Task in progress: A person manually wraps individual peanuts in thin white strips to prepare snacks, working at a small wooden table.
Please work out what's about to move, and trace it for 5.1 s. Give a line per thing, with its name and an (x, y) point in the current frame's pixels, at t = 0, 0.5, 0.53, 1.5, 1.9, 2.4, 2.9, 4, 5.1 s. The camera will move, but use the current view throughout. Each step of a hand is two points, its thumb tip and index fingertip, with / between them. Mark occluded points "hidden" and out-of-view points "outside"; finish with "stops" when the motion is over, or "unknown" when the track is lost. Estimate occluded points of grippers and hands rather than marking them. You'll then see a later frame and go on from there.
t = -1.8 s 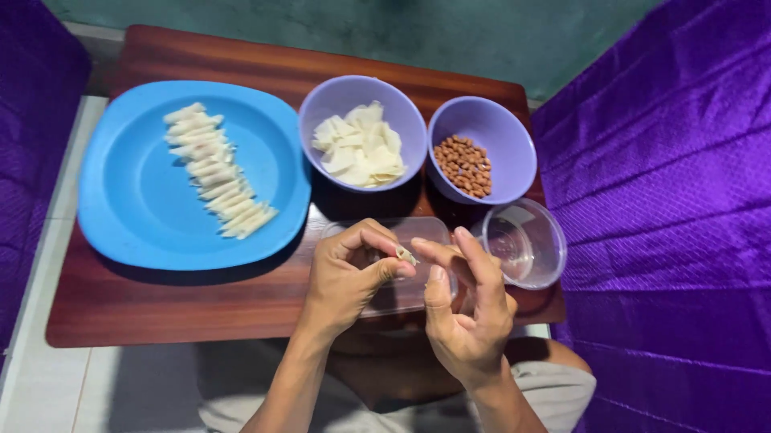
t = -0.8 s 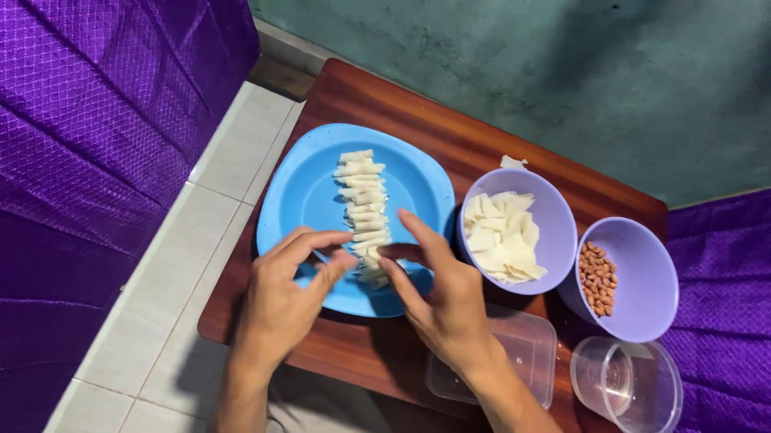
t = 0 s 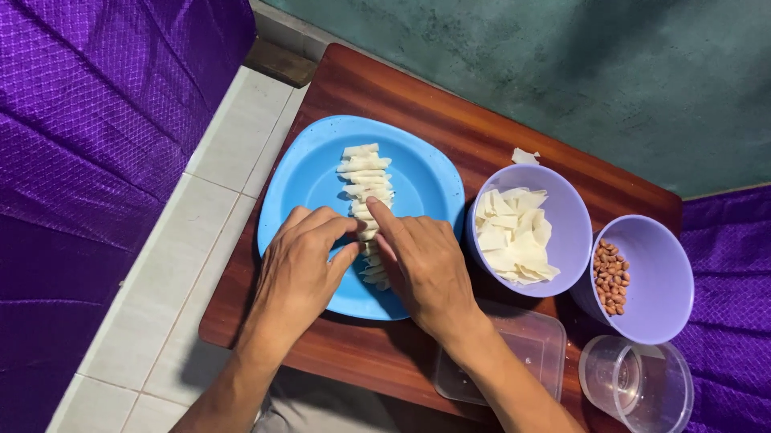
thin white wrapper: hidden hidden hidden hidden (527, 238) (528, 247) (526, 251) (500, 354) (495, 345)
left hand: (356, 249)/(356, 229) (398, 252)/(400, 222) (418, 247)/(421, 221) (538, 239)/(543, 237) (540, 238)/(528, 239) (540, 260)/(538, 249) (526, 272)/(520, 266) (512, 376)/(510, 370) (517, 369)/(509, 344)
right hand: (377, 236)/(368, 197) (556, 226)/(585, 189) (562, 227)/(584, 190) (565, 256)/(595, 199) (573, 250)/(592, 202) (556, 263)/(588, 198) (553, 270)/(574, 206) (529, 367)/(525, 314) (539, 365)/(547, 341)

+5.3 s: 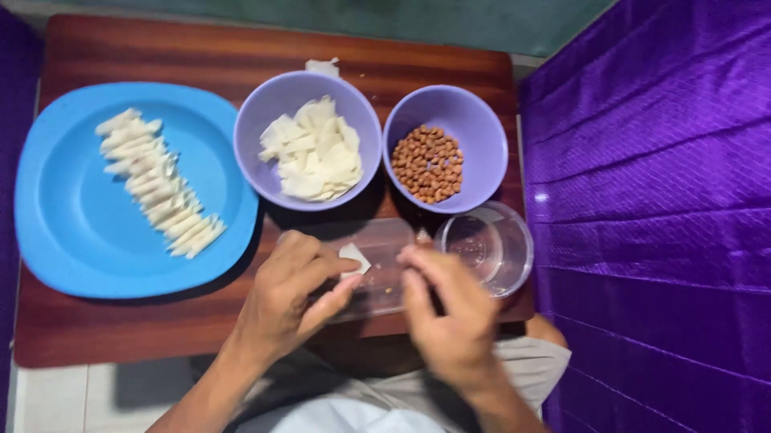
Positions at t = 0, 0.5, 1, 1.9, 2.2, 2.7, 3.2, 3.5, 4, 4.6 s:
thin white wrapper: (354, 259) (355, 272) (355, 272) (355, 272) (355, 272) (355, 272) (355, 272) (356, 275) stops
left hand: (353, 286)/(354, 268) (398, 206)/(407, 180) (390, 198)/(407, 164) (387, 208)/(408, 153) (379, 241)/(392, 212) (345, 299)/(346, 292) stops
right hand: (408, 278)/(408, 254) (433, 172)/(426, 157) (465, 151)/(459, 146) (413, 180)/(414, 173) (420, 245)/(415, 226) (358, 294)/(351, 290) (351, 303)/(349, 288) (354, 298)/(349, 291) stops

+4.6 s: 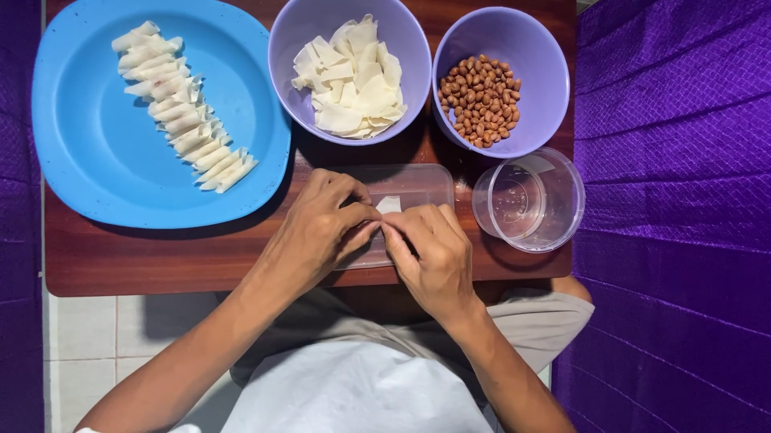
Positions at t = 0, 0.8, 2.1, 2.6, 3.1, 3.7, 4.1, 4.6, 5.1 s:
thin white wrapper: (388, 207) (391, 208) (391, 205) (390, 203) (393, 209) (399, 226) (414, 228) (455, 232) (481, 264)
left hand: (374, 224)/(375, 220) (376, 222)/(374, 220) (381, 218)/(367, 214) (381, 213)/(366, 212) (367, 202)/(385, 192) (396, 235)/(405, 216) (410, 234)/(410, 230) (459, 235)/(452, 228) (485, 268)/(479, 257)
right hand: (383, 224)/(381, 218) (386, 226)/(384, 222) (392, 216)/(393, 209) (387, 216)/(388, 204) (402, 212)/(394, 211) (407, 218)/(393, 234) (491, 275)/(494, 247) (568, 230)/(530, 219) (504, 266)/(497, 263)

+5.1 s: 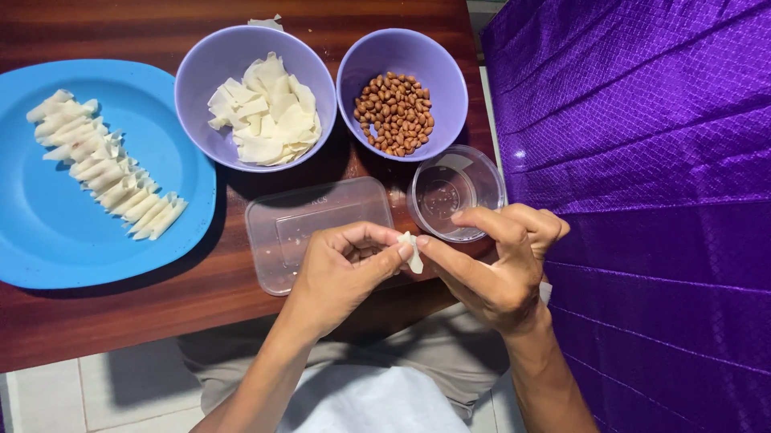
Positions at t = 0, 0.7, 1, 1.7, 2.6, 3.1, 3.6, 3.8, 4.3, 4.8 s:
thin white wrapper: (411, 251) (408, 250) (401, 245) (383, 249) (334, 259) (138, 255) (51, 193) (59, 188) (53, 184) hidden
left hand: (413, 254)/(409, 245) (409, 256)/(405, 246) (397, 253)/(398, 242) (388, 263)/(376, 256) (342, 274)/(332, 259) (145, 263)/(153, 252) (68, 211)/(49, 191) (75, 205)/(65, 193) (63, 201)/(53, 186) (96, 157)/(95, 146)
right hand: (422, 247)/(415, 245) (431, 247)/(433, 221) (425, 265)/(441, 220) (402, 279)/(435, 241) (351, 275)/(368, 239) (162, 269)/(125, 200) (69, 194)/outside (64, 192)/(8, 171) (65, 187)/(48, 184) (213, 82)/(211, 90)

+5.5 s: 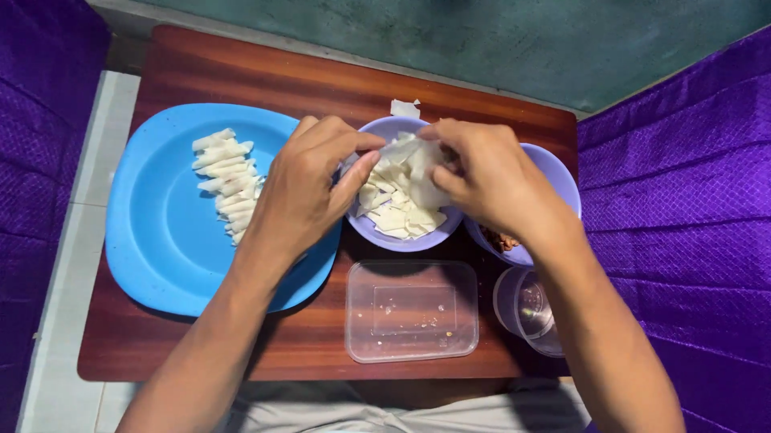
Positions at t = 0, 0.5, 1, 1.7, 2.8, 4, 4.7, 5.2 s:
thin white wrapper: hidden hidden hidden (396, 168) (400, 171) (437, 287) (419, 304) (416, 306)
left hand: (374, 157)/(384, 149) (374, 156)/(385, 150) (375, 158)/(385, 153) (389, 177)/(386, 165) (386, 172)/(386, 165) (439, 305)/(437, 296) (418, 300)/(421, 299) (412, 294)/(420, 278)
right hand: (436, 176)/(425, 145) (408, 220)/(409, 207) (393, 185)/(393, 190) (416, 180)/(407, 179) (426, 185)/(420, 185) (451, 291)/(461, 268) (438, 291)/(421, 291) (429, 305)/(422, 292)

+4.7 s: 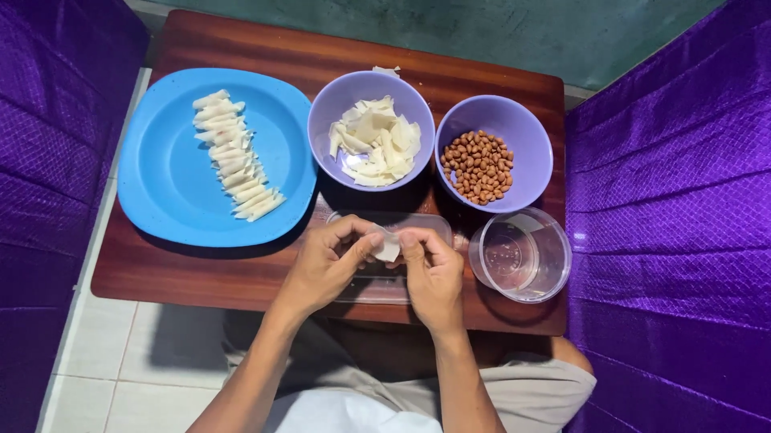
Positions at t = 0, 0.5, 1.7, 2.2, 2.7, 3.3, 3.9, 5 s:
thin white wrapper: (385, 247) (380, 246) (380, 251) (381, 251) (382, 250) (377, 252) (380, 268) (393, 263)
left hand: (382, 241)/(387, 241) (375, 233)/(384, 219) (378, 245)/(383, 223) (380, 248)/(388, 238) (374, 245)/(380, 226) (353, 235)/(366, 220) (374, 262)/(375, 232) (375, 268)/(384, 251)
right hand: (404, 234)/(390, 237) (393, 246)/(387, 235) (390, 253)/(400, 228) (391, 255)/(404, 225) (394, 251)/(408, 224) (399, 262)/(413, 231) (392, 271)/(405, 240) (397, 264)/(397, 254)

